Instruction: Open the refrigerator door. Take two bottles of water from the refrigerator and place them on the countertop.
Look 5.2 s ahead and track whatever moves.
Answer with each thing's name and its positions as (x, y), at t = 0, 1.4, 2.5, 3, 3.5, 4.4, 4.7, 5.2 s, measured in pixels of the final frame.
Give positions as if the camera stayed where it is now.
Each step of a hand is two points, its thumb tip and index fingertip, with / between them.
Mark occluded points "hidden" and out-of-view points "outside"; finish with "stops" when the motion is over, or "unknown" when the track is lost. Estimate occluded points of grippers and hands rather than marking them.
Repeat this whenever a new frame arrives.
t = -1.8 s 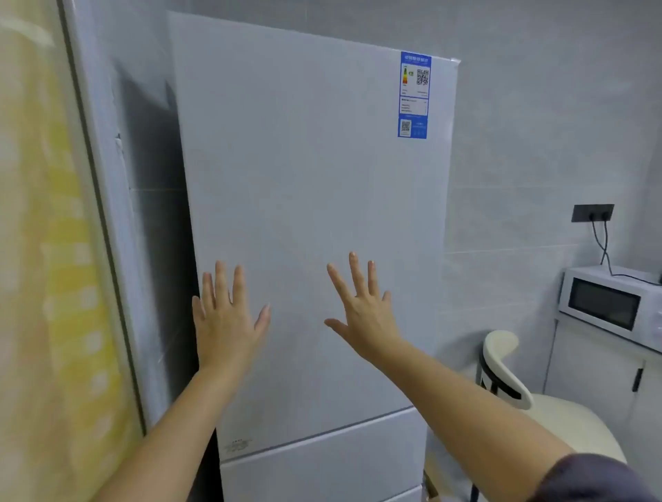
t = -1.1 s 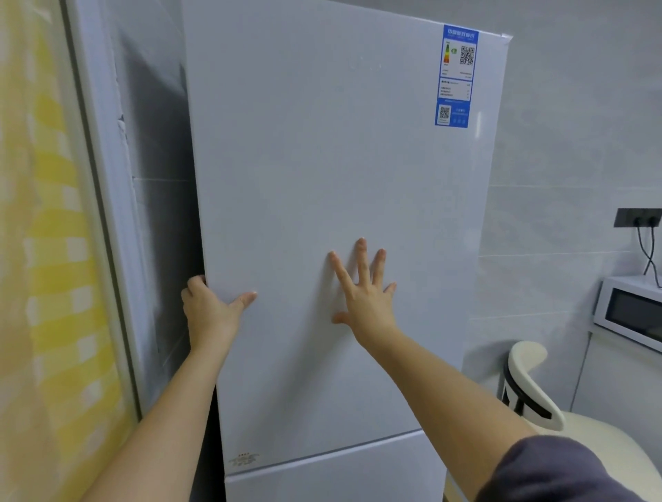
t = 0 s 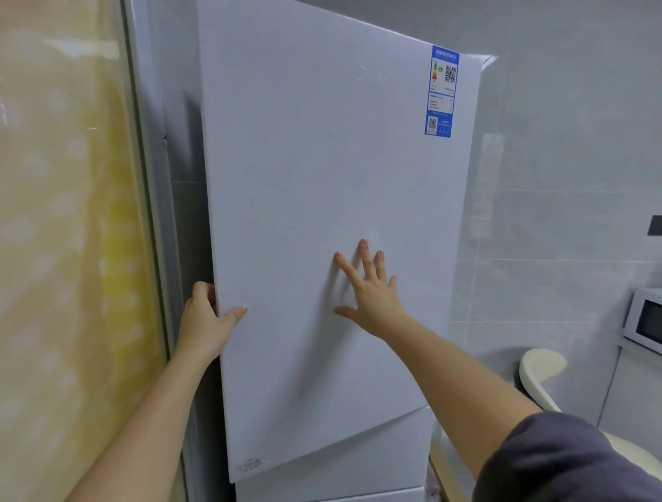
white refrigerator door: (336, 233) (379, 256) (528, 279) (572, 280) (578, 268) (567, 251) (554, 251) (547, 249)
left hand: (245, 304)/(221, 291) (265, 382)/(279, 342) (489, 448)/(499, 452) (607, 475)/(615, 463) outside outside outside outside
right hand: (337, 308)/(341, 252) (298, 317)/(373, 247) outside outside outside outside outside outside

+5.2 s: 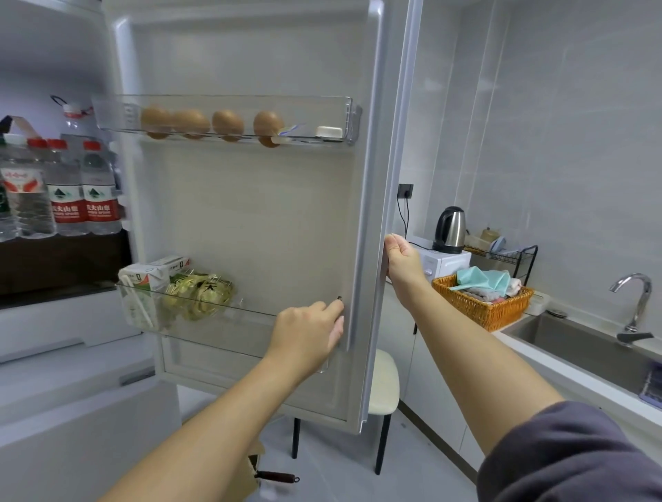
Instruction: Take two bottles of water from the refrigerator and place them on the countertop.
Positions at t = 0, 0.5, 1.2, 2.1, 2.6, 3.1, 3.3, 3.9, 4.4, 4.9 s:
white refrigerator door: (257, 207) (96, 197) stops
left hand: (337, 315)/(327, 320) (333, 322)/(312, 302) (89, 368)/(94, 332) outside outside outside outside outside outside outside
right hand: (384, 237)/(374, 246) (377, 270)/(393, 242) (182, 344)/(200, 296) (26, 333)/(41, 304) (22, 300)/(24, 274) (27, 308)/(46, 288) (36, 314)/(46, 288) (37, 317)/(47, 289) (36, 317)/(46, 288) outside/(2, 257)

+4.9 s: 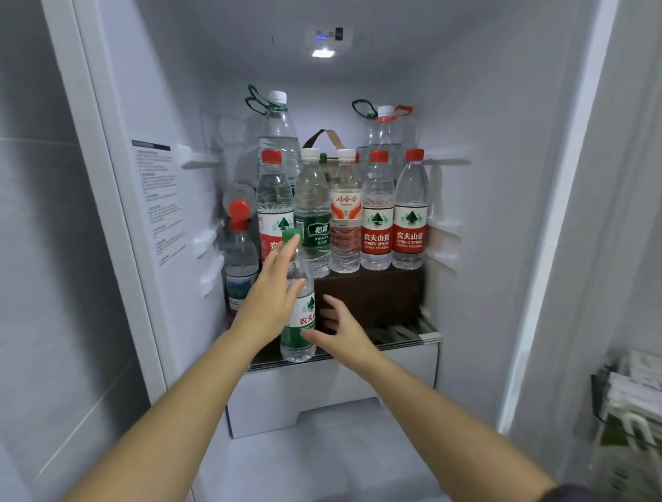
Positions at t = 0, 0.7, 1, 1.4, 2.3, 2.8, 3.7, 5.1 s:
green-capped water bottle: (297, 299) (376, 277) (387, 287) (384, 289) (383, 292) (383, 292) (385, 290) (369, 291)
red-capped water bottle: (240, 203) (240, 203) (240, 203) (240, 203) (233, 191) (235, 163) (303, 275) (308, 294)
left hand: (301, 278)/(297, 235) (269, 327)/(263, 277) (268, 330)/(264, 277) (274, 327)/(266, 276) (240, 210)/(247, 194) (248, 150)/(250, 142) (309, 215)/(307, 214) (327, 293)/(292, 262)
right hand: (302, 335)/(323, 297) (359, 305)/(382, 286) (370, 314)/(394, 295) (373, 238)/(379, 233) (375, 239)/(379, 236) (376, 239)/(382, 235) (378, 238)/(385, 233) (353, 273)/(375, 257)

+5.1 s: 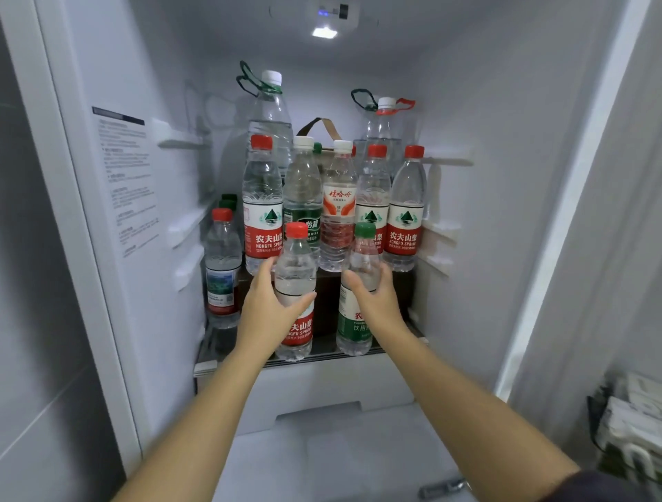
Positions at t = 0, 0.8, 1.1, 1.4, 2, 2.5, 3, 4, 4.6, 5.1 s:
green-capped water bottle: (359, 292) (360, 291) (372, 318) (422, 369) hidden hidden hidden hidden hidden hidden
red-capped water bottle: (295, 293) (293, 293) (287, 308) (322, 352) outside hidden hidden hidden hidden hidden
left hand: (315, 293)/(279, 257) (312, 334)/(284, 308) (312, 355)/(286, 320) (350, 421)/(325, 370) unknown
right hand: (344, 273)/(367, 257) (332, 329)/(360, 308) (339, 356)/(369, 328) (372, 416)/(413, 376) unknown

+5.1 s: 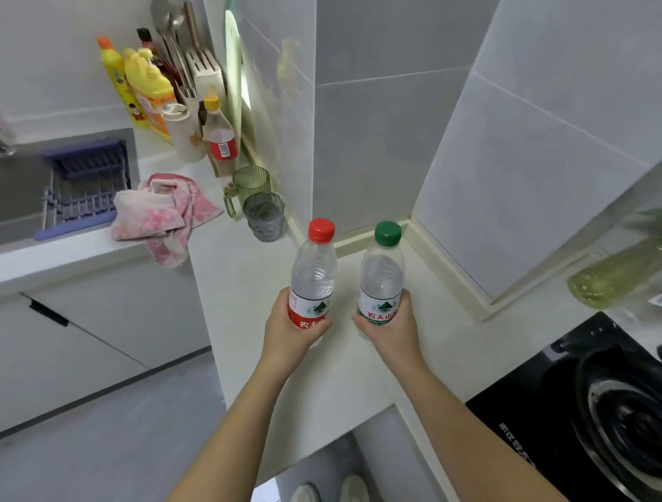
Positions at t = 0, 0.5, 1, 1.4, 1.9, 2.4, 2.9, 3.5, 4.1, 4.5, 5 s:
green-capped water bottle: (382, 279) (376, 291) (402, 264) (416, 232) (414, 227) (415, 218) stops
red-capped water bottle: (313, 279) (317, 297) (352, 259) (380, 232) (383, 226) (388, 223) stops
left hand: (331, 323)/(310, 297) (334, 326)/(318, 305) (360, 295)/(348, 280) (387, 266)/(371, 252) (382, 262)/(362, 253) (388, 259)/(364, 251) (389, 258)/(365, 251) (383, 267)/(358, 257) (333, 331)/(298, 270) (275, 500)/(206, 428) unknown
right hand: (352, 318)/(379, 294) (350, 318)/(372, 297) (377, 293)/(402, 278) (393, 260)/(418, 245) (399, 262)/(417, 257) (396, 252)/(414, 249) (399, 255)/(414, 253) (399, 264)/(410, 249) (368, 325)/(389, 272) (336, 444)/(334, 360) outside

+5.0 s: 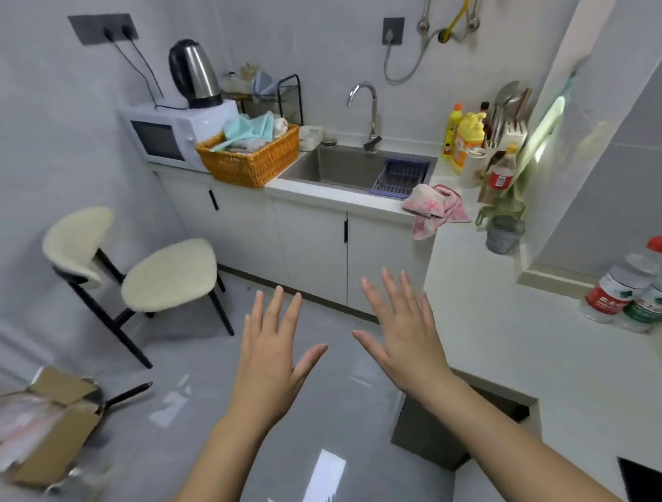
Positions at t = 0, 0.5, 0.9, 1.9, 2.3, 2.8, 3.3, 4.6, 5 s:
left hand: (323, 340)/(297, 293) (16, 492)/(2, 419) outside unknown
right hand: (357, 328)/(367, 274) (89, 439)/(108, 366) outside outside outside outside outside outside outside

